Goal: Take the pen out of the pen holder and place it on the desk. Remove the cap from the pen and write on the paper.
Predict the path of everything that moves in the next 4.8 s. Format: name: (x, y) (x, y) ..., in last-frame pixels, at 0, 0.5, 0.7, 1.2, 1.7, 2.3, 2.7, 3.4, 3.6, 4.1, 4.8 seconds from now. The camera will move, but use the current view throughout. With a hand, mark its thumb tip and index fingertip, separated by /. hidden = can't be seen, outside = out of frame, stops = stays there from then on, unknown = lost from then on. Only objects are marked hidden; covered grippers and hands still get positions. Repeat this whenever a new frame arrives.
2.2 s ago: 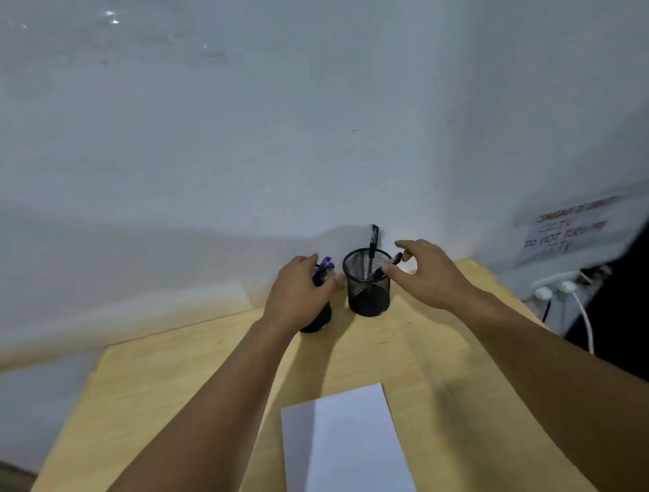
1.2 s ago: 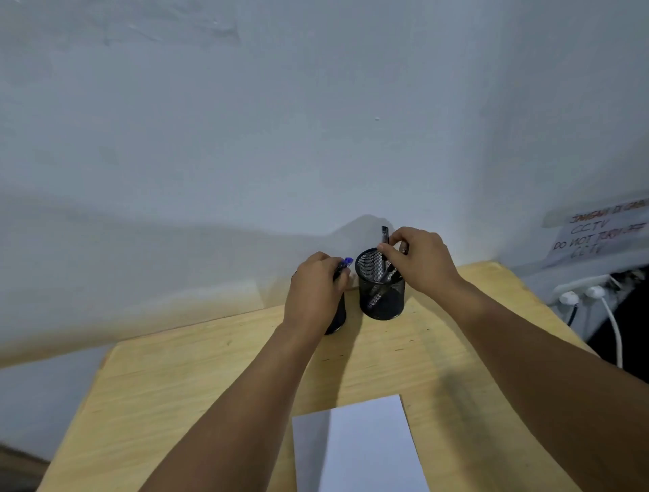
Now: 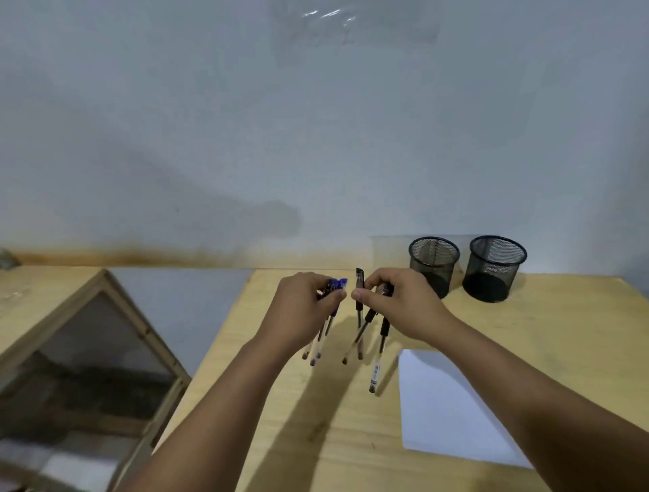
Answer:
black gel pen with barcode label: (381, 345) (368, 391) (365, 393) (360, 397) (359, 397) (407, 387) (446, 361) (478, 367) (482, 368) (499, 362) (496, 369)
black gel pen with clear barrel: (316, 327) (311, 379) (315, 380) (333, 361) (318, 370) stops
black gel pen with barcode label: (365, 326) (358, 378) (351, 378) (359, 361) stops
black gel pen with barcode label: (360, 312) (351, 358) (353, 360) (355, 348) stops
pair of blue gel pens: (328, 323) (319, 379) (324, 383) (321, 368) (321, 374) stops
clear pen cap with black clip: hidden hidden hidden hidden hidden (384, 429) (412, 381) (421, 371) (418, 370) (390, 333) (395, 339)
left hand: (341, 287)/(340, 295) (334, 331)/(317, 345) (344, 329)/(330, 347) (328, 357)/(327, 346) (334, 399)/(336, 383) (390, 399)/(383, 370) (419, 386)/(420, 387) (427, 369)/(435, 371) (422, 369)/(431, 370) (385, 337)/(392, 327) (398, 367)/(404, 356)
right hand: (353, 290)/(363, 295) (345, 332)/(358, 340) (350, 333)/(356, 328) (377, 356)/(367, 352) (356, 421)/(347, 422) (432, 362)/(424, 359) (461, 360)/(455, 351) (435, 374)/(441, 371) (438, 375)/(443, 369) (450, 362)/(455, 357) (445, 371)/(456, 369)

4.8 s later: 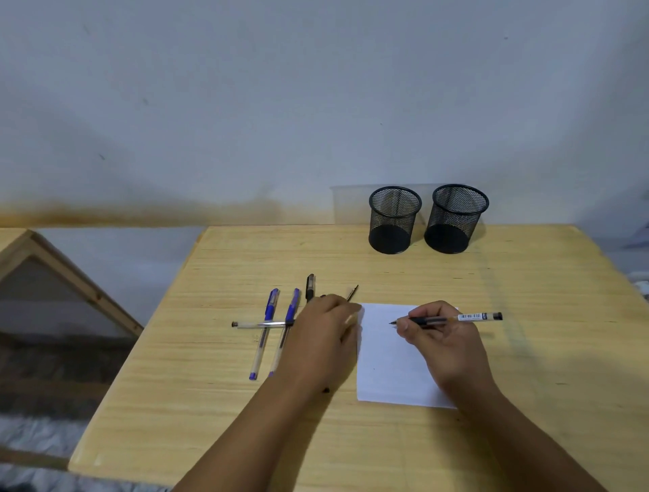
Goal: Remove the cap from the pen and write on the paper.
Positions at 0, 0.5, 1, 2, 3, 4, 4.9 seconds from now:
black gel pen with barcode label: (448, 320) (459, 324) (453, 305) (431, 297) (421, 290) stops
left hand: (353, 322)/(360, 311) (351, 328)/(357, 320) (386, 356)/(370, 327) (388, 378)/(373, 338) stops
right hand: (398, 324)/(409, 321) (410, 329)/(419, 327) (407, 309)/(411, 303) (395, 301)/(395, 293) (383, 297)/(389, 299) stops

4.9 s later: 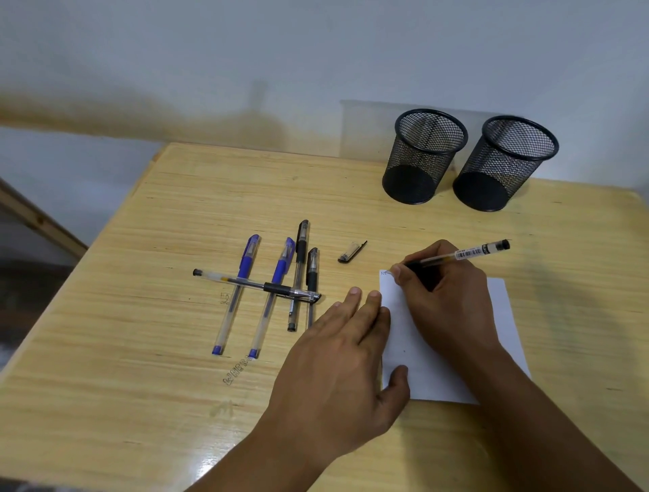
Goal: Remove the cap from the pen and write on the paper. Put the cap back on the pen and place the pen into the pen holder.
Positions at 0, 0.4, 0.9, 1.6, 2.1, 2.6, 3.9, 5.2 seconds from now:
black gel pen with barcode label: (449, 258) (455, 256) (462, 256) (456, 256) (463, 254) (503, 244) (562, 259) (503, 169)
clear pen cap with black clip: (352, 253) (352, 253) (352, 253) (352, 253) (352, 253) (352, 253) (402, 258) (500, 230)
left hand: (399, 368)/(381, 313) (399, 367)/(382, 312) (399, 365)/(381, 313) (399, 365)/(381, 312) (398, 366)/(380, 313) (405, 367)/(384, 308) (389, 262)/(398, 250) (436, 234)/(428, 210)
right hand: (395, 264)/(404, 263) (399, 261)/(408, 263) (403, 261)/(412, 262) (400, 262)/(409, 264) (407, 258)/(417, 260) (447, 245)/(452, 238) (502, 260)/(509, 251) (500, 189)/(515, 187)

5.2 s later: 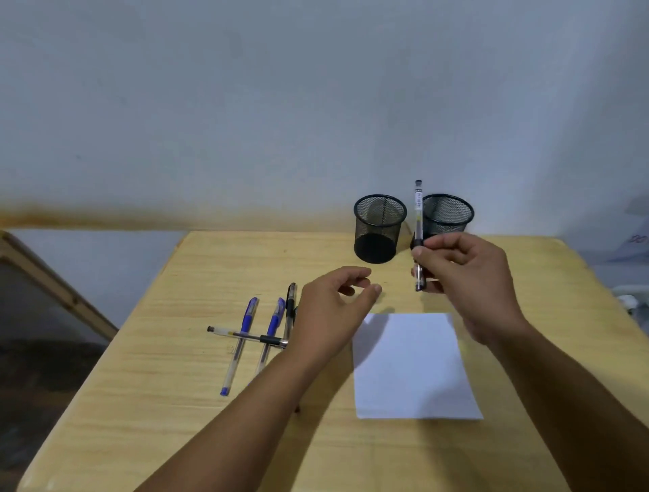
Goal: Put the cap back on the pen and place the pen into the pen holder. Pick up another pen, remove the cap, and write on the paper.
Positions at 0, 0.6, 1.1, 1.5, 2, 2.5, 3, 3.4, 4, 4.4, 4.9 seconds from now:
black gel pen with barcode label: (419, 236) (388, 223) stops
black gel pen with clear barrel: (253, 338) (253, 338) (253, 338) (243, 337) (235, 335) (389, 322) (442, 319) (445, 320) (442, 321) (432, 343) (426, 344)
clear pen cap with black clip: hidden hidden hidden hidden hidden (352, 343) (384, 324) (390, 327) (386, 328) (376, 352) (373, 350)
left hand: (378, 285)/(373, 268) (391, 244)/(366, 226) (317, 269)/(314, 251) (226, 319)/(234, 306) (213, 320)/(223, 310) (341, 320)/(346, 298) (380, 324)/(393, 328) (381, 326)/(396, 330) (393, 328)/(398, 330) (376, 345)/(384, 359) (368, 344)/(379, 352)
right hand: (414, 250)/(423, 248) (391, 214)/(393, 210) (368, 247)/(367, 234) (266, 333)/(270, 325) (268, 341)/(264, 340) (366, 332)/(369, 331) (403, 327)/(405, 322) (408, 327)/(409, 321) (401, 335)/(404, 322) (393, 355)/(392, 346) (392, 351)/(389, 345)

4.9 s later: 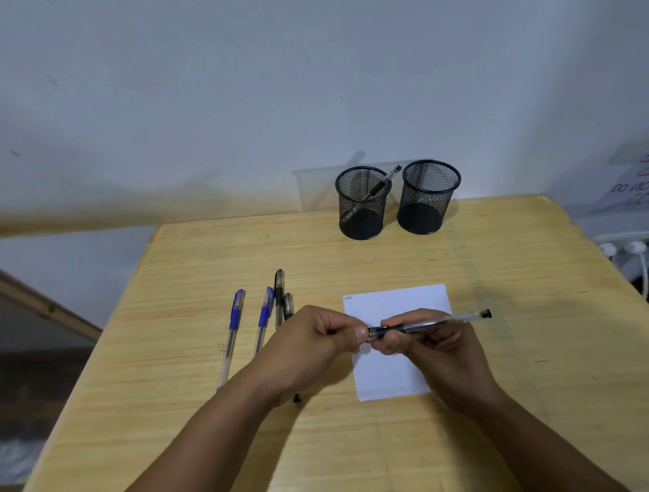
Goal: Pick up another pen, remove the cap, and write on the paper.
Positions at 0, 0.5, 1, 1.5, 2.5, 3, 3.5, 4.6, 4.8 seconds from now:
black gel pen with clear barrel: (424, 325) (458, 300) (451, 298) (408, 279) (402, 275) (403, 277) (405, 275) (416, 272) (421, 271)
clear pen cap with black clip: (369, 333) (321, 289) stops
left hand: (363, 329)/(376, 335) (310, 292)/(316, 280) (330, 304)/(330, 286) (364, 348)/(345, 321) (362, 348)/(344, 316) stops
right hand: (389, 334)/(385, 328) (418, 304)/(415, 303) (410, 301)/(409, 297) (371, 285)/(364, 289) (362, 286)/(367, 288) (362, 288)/(368, 289) (364, 288)/(369, 289) (373, 282)/(381, 283) (378, 277)/(383, 281)

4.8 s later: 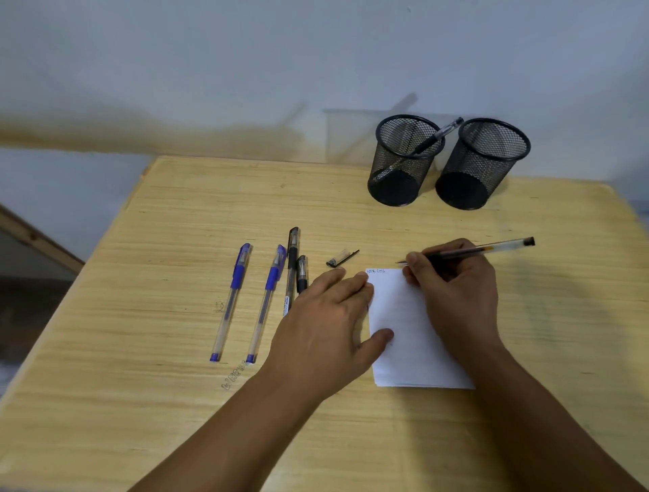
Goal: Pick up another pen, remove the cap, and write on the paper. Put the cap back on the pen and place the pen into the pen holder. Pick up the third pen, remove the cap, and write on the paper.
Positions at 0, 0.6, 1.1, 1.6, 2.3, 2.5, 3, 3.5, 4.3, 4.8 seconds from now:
black gel pen with clear barrel: (467, 252) (493, 259) (509, 273) (498, 278) (481, 312) (474, 301) (501, 126) (455, 140) (433, 142) (433, 142)
black gel pen with barcode label: (302, 279) (302, 279) (302, 279) (302, 279) (302, 279) (302, 279) (302, 279) (302, 279) (302, 279) (302, 309)
clear pen cap with black clip: (343, 259) (343, 259) (350, 250) (386, 280) (403, 309) (399, 302) hidden hidden hidden hidden
left hand: (387, 332)/(366, 290) (367, 277)/(358, 265) (336, 243)/(338, 241) (375, 281)/(384, 274) (389, 311)/(399, 300) (387, 307)/(398, 297) (408, 201)/(378, 166) (414, 181)/(392, 152) (290, 294)/(302, 264) (321, 376)/(325, 342)
right hand: (414, 252)/(418, 257) (434, 264)/(438, 262) (440, 278)/(449, 268) (428, 283)/(442, 279) (424, 315)/(427, 305) (419, 304)/(429, 288) (522, 153)/(508, 140) (480, 126)/(472, 132) (359, 195)/(348, 190) (283, 268)/(302, 261)

